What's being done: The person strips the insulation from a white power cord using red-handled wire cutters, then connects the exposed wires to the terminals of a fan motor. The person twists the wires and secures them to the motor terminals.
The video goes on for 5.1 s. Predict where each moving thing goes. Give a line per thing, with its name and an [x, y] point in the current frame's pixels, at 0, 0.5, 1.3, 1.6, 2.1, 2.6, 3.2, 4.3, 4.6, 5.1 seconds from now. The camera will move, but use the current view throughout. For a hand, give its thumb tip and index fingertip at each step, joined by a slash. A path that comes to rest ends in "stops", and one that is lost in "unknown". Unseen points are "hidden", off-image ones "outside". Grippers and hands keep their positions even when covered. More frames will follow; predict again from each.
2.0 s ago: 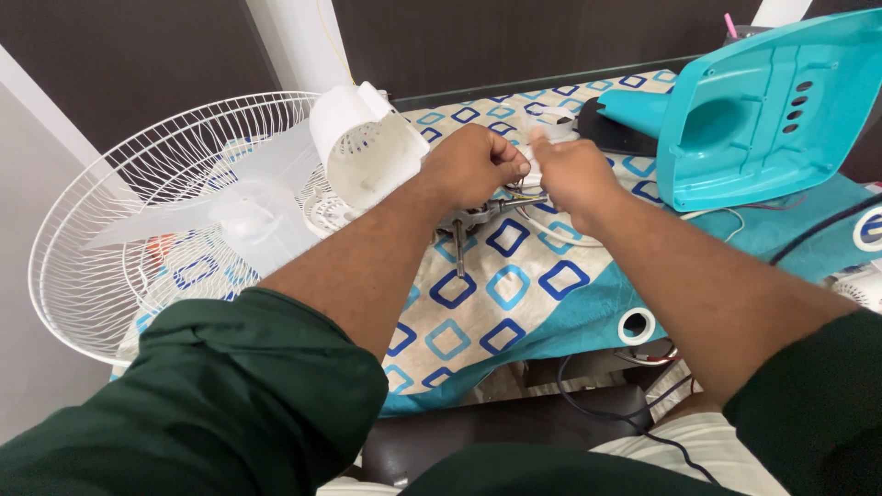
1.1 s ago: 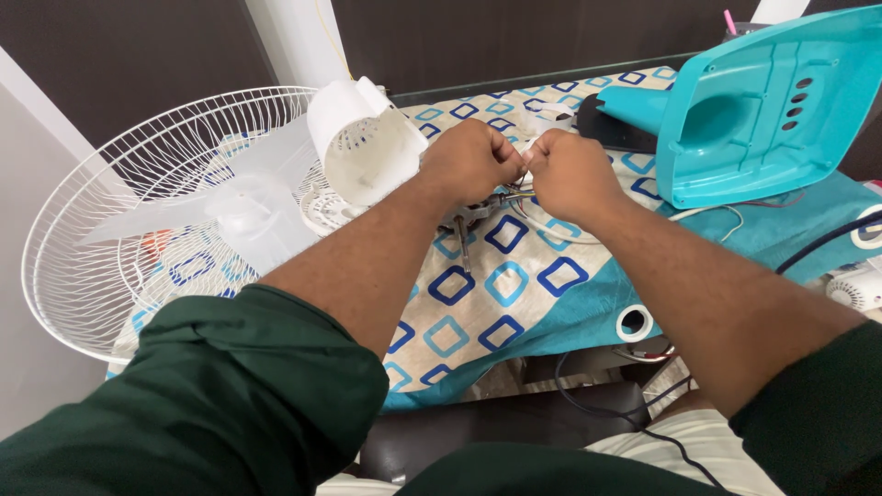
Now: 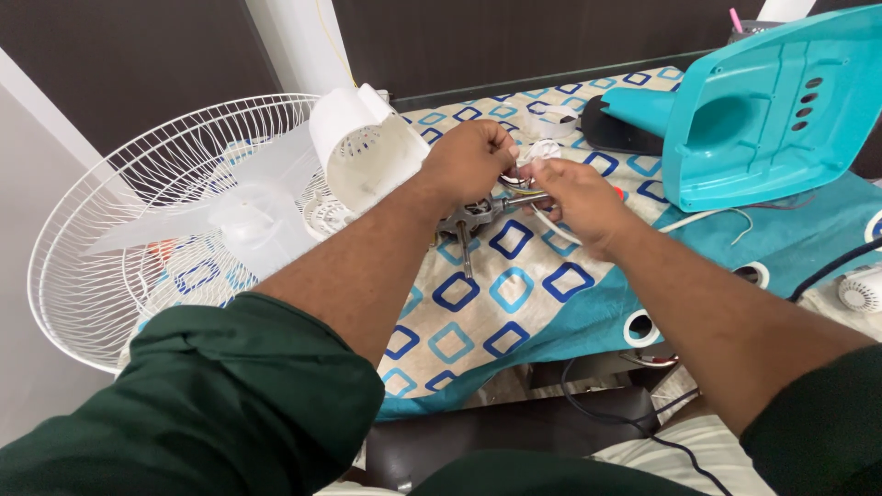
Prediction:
white power cord: [562, 233] [561, 224] [567, 224] [567, 224] [572, 233] [569, 231] [677, 216] [670, 217] [654, 221] [660, 218]
left hand: [516, 153]/[511, 161] [511, 149]/[508, 138] [520, 181]/[516, 178] [513, 184]/[516, 173] [516, 167]/[519, 164] [506, 133]/[506, 148] [507, 134]/[507, 152] [511, 163]/[506, 167] [503, 136]/[501, 150] [509, 132]/[508, 145]
right hand: [536, 164]/[515, 179] [532, 176]/[528, 179] [545, 166]/[544, 169] [550, 165]/[548, 160] [537, 165]/[533, 153] [528, 186]/[527, 185] [532, 153]/[527, 153] [527, 158]/[526, 152] [526, 170]/[527, 161] [526, 157]/[520, 154]

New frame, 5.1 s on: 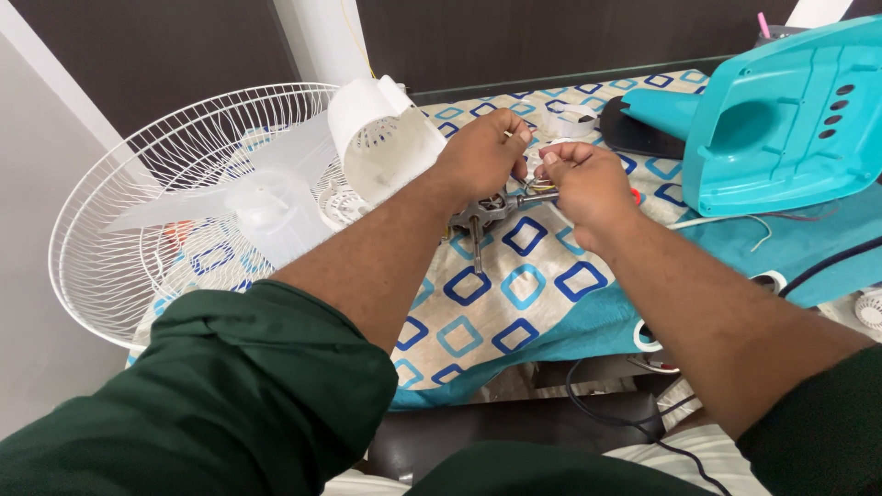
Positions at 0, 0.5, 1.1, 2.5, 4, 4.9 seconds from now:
white power cord: [678, 225] [572, 226] [569, 203] [687, 225] [694, 218] [686, 220]
right hand: [544, 158]/[537, 155] [542, 167]/[541, 167] [544, 140]/[542, 137] [527, 164]/[534, 158] [537, 139]/[534, 139] [536, 145]/[538, 145]

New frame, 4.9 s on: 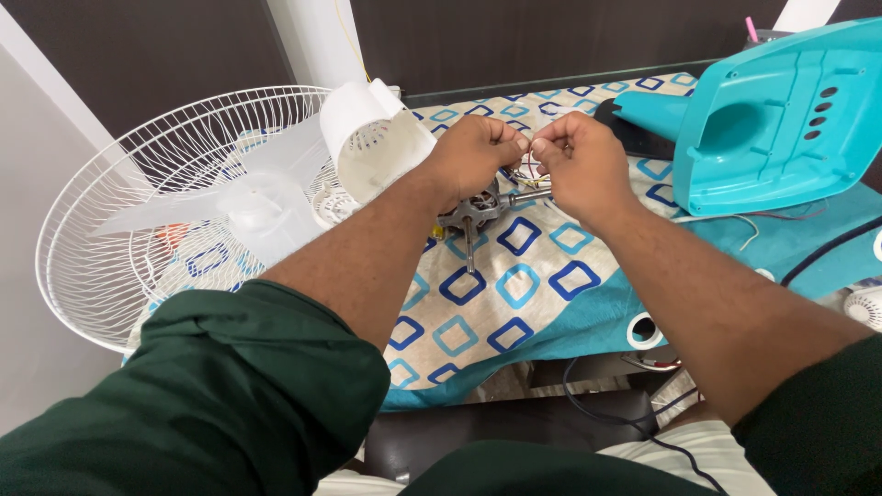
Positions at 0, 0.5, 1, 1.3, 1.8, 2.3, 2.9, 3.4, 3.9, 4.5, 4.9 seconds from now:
white power cord: [682, 219] [680, 220] [679, 221] [670, 223] [681, 225] [682, 221] [687, 221] [686, 221] [685, 221] [687, 220] [730, 220]
left hand: [524, 145]/[526, 158] [525, 150]/[520, 164] [531, 155]/[531, 164] [531, 156]/[531, 168] [530, 161]/[526, 177] [529, 151]/[529, 166] [533, 156]/[527, 173] [532, 162]/[527, 174] [530, 163]/[525, 173] [530, 156]/[522, 175] [529, 155]/[523, 174]
right hand: [533, 145]/[535, 145] [529, 146]/[525, 140] [533, 143]/[530, 155] [532, 140]/[536, 149] [529, 144]/[538, 157] [561, 111]/[537, 160] [536, 154]/[532, 149] [541, 149]/[541, 157] [537, 147]/[532, 167] [545, 158]/[540, 139] [539, 157]/[535, 151]

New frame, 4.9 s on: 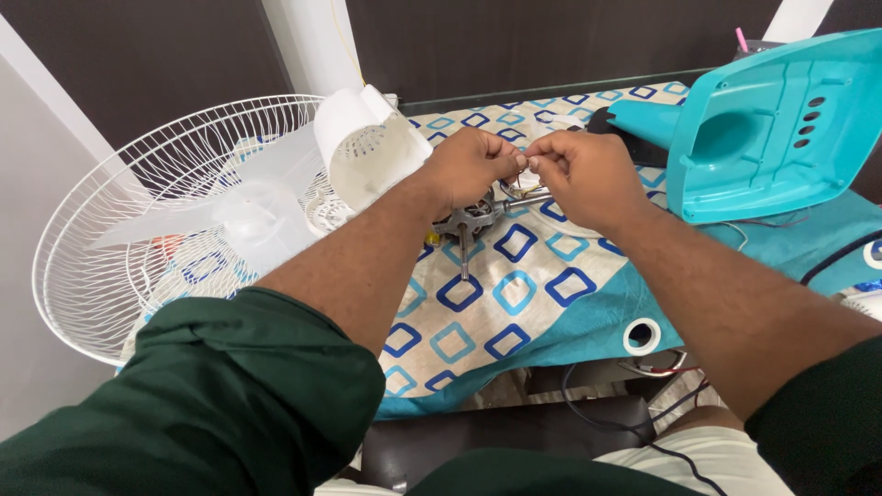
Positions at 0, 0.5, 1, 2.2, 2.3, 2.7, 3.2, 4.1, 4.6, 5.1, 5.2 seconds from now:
white power cord: [724, 225] [730, 226] [729, 225] [684, 224] [684, 223] [559, 227] [561, 230] [729, 225] [730, 225] [684, 226] [684, 224]
right hand: [535, 163]/[532, 157] [538, 161]/[536, 156] [536, 163]/[535, 169] [540, 165]/[533, 173] [538, 162]/[533, 174] [541, 169]/[535, 178] [540, 162]/[534, 170] [536, 169]/[541, 168] [534, 163]/[538, 169] [538, 158]/[525, 182] [532, 156]/[521, 179]

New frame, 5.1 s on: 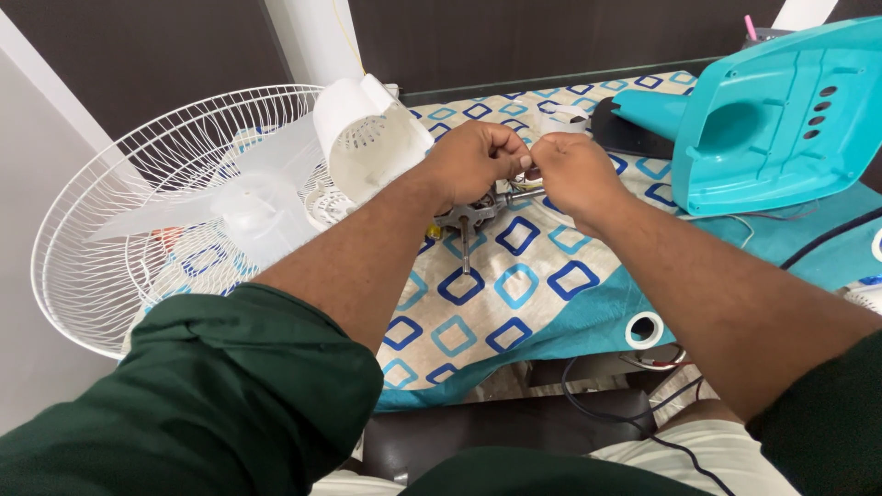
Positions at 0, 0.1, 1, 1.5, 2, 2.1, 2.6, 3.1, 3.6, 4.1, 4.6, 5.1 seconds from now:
white power cord: [686, 216] [686, 215] [683, 219] [676, 220] [657, 219] [647, 222] [634, 224] [640, 224] [551, 217] [555, 221] [553, 220] [547, 216]
left hand: [529, 163]/[527, 171] [528, 163]/[527, 170] [531, 158]/[531, 167] [530, 160]/[530, 168] [513, 156]/[517, 128] [514, 157]/[519, 127] [515, 157]/[519, 127] [501, 149]/[511, 141] [509, 171]/[512, 149] [497, 157]/[509, 143] stops
right hand: [538, 149]/[525, 173] [532, 147]/[521, 170] [533, 145]/[532, 148] [540, 138]/[543, 160] [576, 146]/[551, 157] [565, 158]/[545, 165] [554, 163]/[531, 156] [575, 158]/[553, 171] [565, 164]/[543, 177] [575, 158]/[545, 171] [585, 140]/[544, 185] [537, 151]/[522, 159]

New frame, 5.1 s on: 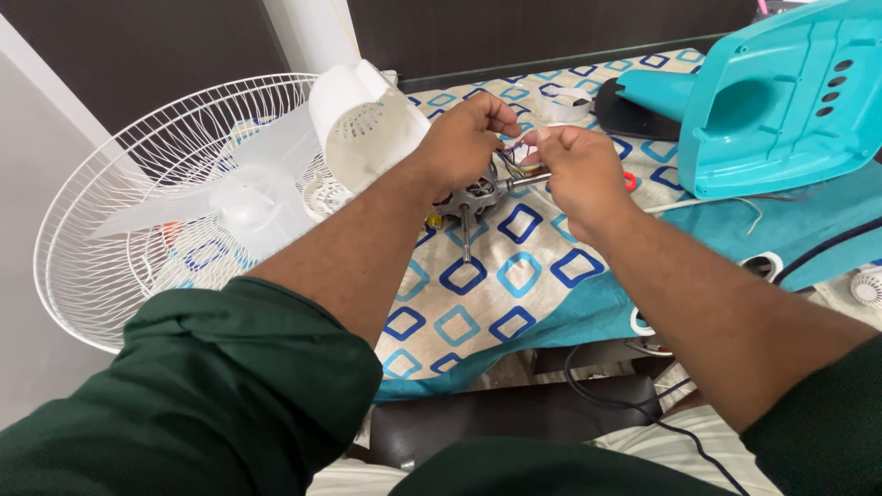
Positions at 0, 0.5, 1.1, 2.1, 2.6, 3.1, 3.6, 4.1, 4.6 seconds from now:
white power cord: [549, 201] [677, 204] [688, 202] [555, 206] [552, 209] [557, 212] [550, 206] [674, 205] [658, 209]
left hand: [490, 141]/[511, 125] [489, 140]/[512, 116] [486, 139]/[511, 114] [490, 147]/[513, 115] [507, 138]/[515, 122] [508, 156]/[518, 129] [508, 151]/[514, 143] [507, 145]/[517, 141] [493, 132]/[515, 134]
right hand: [538, 134]/[523, 143] [518, 167]/[503, 151] [512, 167]/[500, 154] [540, 154]/[537, 155] [556, 158]/[554, 159] [543, 186]/[541, 170] [541, 159]/[537, 163] [544, 172]/[546, 170] [529, 150]/[530, 154]

